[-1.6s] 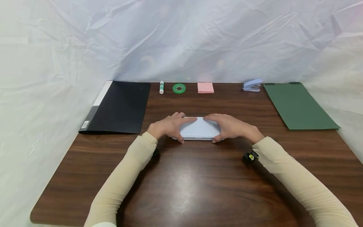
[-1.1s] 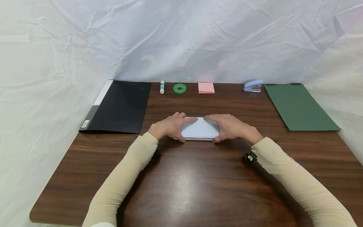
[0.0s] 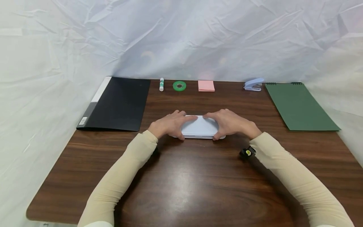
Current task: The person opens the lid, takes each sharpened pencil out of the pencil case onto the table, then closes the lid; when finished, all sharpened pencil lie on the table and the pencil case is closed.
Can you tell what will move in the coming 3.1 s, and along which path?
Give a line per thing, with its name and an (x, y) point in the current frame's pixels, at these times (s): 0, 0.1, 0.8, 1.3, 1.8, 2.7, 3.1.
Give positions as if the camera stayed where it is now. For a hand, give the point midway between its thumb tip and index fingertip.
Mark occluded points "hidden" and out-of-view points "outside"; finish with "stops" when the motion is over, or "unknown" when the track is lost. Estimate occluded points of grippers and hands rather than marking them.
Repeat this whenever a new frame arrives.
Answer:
left hand: (192, 129) (192, 129) (192, 129) (192, 129) (192, 129) (183, 122) (181, 117)
right hand: (209, 127) (209, 127) (209, 127) (210, 126) (210, 126) (209, 120) (210, 110)

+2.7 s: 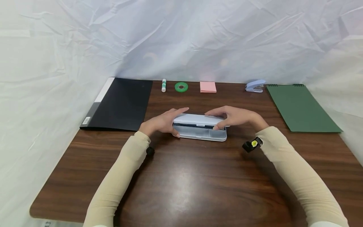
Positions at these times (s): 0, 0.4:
right hand: (211, 121) (212, 110)

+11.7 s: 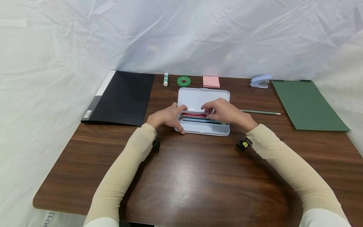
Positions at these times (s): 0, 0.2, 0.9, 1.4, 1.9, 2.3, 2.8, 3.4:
right hand: (206, 114) (204, 115) (202, 118) (200, 117) (201, 117) (202, 118) stops

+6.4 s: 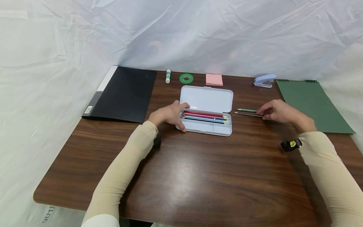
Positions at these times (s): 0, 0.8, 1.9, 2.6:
right hand: (263, 116) (265, 113) (271, 110) (234, 103)

